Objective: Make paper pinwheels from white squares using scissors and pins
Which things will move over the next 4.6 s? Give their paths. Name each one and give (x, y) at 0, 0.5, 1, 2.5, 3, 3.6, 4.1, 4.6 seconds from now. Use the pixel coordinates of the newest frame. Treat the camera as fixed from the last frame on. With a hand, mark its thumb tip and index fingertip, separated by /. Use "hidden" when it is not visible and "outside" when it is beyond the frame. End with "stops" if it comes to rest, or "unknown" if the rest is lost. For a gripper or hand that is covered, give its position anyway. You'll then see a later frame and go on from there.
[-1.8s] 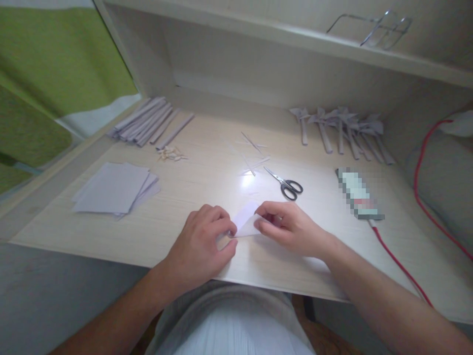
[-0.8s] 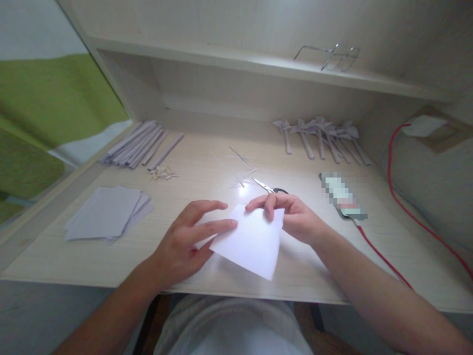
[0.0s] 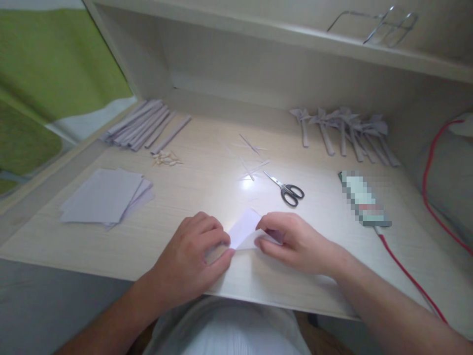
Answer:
white paper square: (248, 233) (241, 227) (240, 224) (245, 227) stops
left hand: (229, 249)/(231, 249) (223, 239)/(226, 244) (220, 242)/(225, 244) (227, 255)/(239, 251) stops
right hand: (263, 240)/(260, 243) (250, 221)/(250, 224) (251, 215)/(250, 218) (254, 217)/(251, 219) (253, 214)/(250, 217) (250, 211)/(249, 213) stops

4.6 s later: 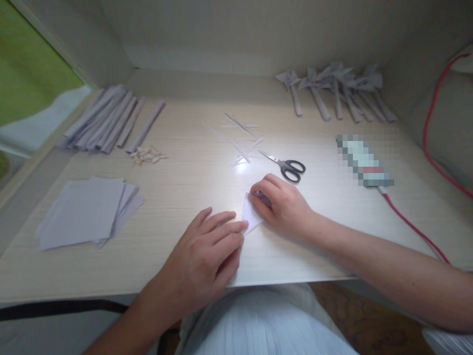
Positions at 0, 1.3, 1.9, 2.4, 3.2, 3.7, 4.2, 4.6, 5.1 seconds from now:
white paper square: (251, 213) (252, 211) (266, 204) (276, 188) (264, 169) (260, 170) (267, 177) (276, 162) (272, 180)
left hand: (236, 247)/(250, 243) (231, 256)/(251, 248) (256, 215)/(253, 203) (261, 206)/(265, 203) (270, 173)/(263, 185) (266, 170)/(256, 182) (271, 171)/(263, 189) (270, 174)/(257, 195) (256, 170)/(263, 165)
right hand: (254, 195)/(252, 196) (267, 243)/(269, 201) (272, 230)/(274, 199) (282, 204)/(274, 199) (276, 175)/(277, 182) (272, 178)/(276, 187) (284, 170)/(285, 181) (292, 165)/(290, 174) (303, 173)/(293, 176)

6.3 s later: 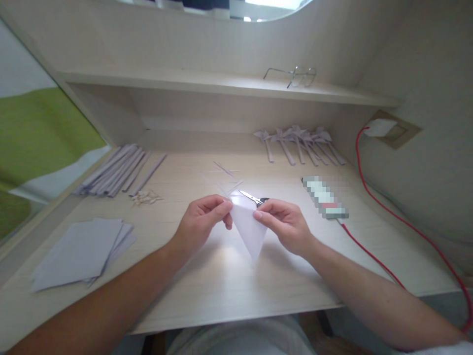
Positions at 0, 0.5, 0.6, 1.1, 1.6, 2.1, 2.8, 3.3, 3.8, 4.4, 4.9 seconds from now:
white paper square: (250, 224) (244, 221) (243, 220) (244, 222) (241, 219) (241, 218) (241, 219) (240, 220) (239, 215) (242, 209) (253, 227)
left hand: (232, 204)/(234, 214) (228, 196)/(225, 209) (230, 200)/(224, 213) (233, 200)/(227, 217) (246, 223)/(245, 221) (242, 214)/(232, 229) (221, 193)/(219, 210) (224, 194)/(219, 215) (236, 209)/(225, 229) (240, 214)/(240, 220) (245, 228)/(238, 240)
right hand: (255, 214)/(258, 222) (254, 213)/(260, 225) (254, 214)/(260, 225) (254, 217)/(260, 227) (253, 217)/(262, 229) (253, 216)/(260, 231) (252, 218)/(261, 233) (252, 217)/(261, 229) (253, 215)/(260, 227) (254, 212)/(259, 223) (249, 221)/(252, 224)

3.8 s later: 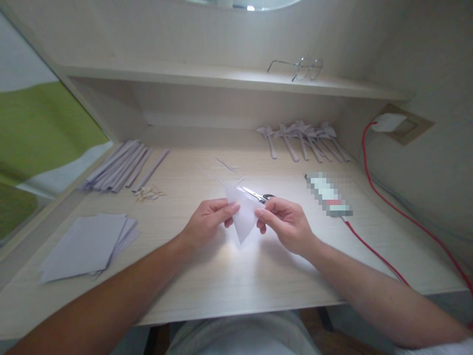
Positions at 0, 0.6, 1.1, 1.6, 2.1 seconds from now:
white paper square: (242, 211) (245, 205) (256, 223) (257, 226) (256, 228)
left hand: (239, 205)/(228, 225) (243, 211)/(242, 216) (248, 224)/(241, 236) (247, 225)/(245, 235) (246, 224)/(247, 229)
right hand: (256, 212)/(264, 223) (257, 208)/(262, 219) (252, 217)/(255, 221) (252, 220)/(254, 221) (251, 219)/(251, 221)

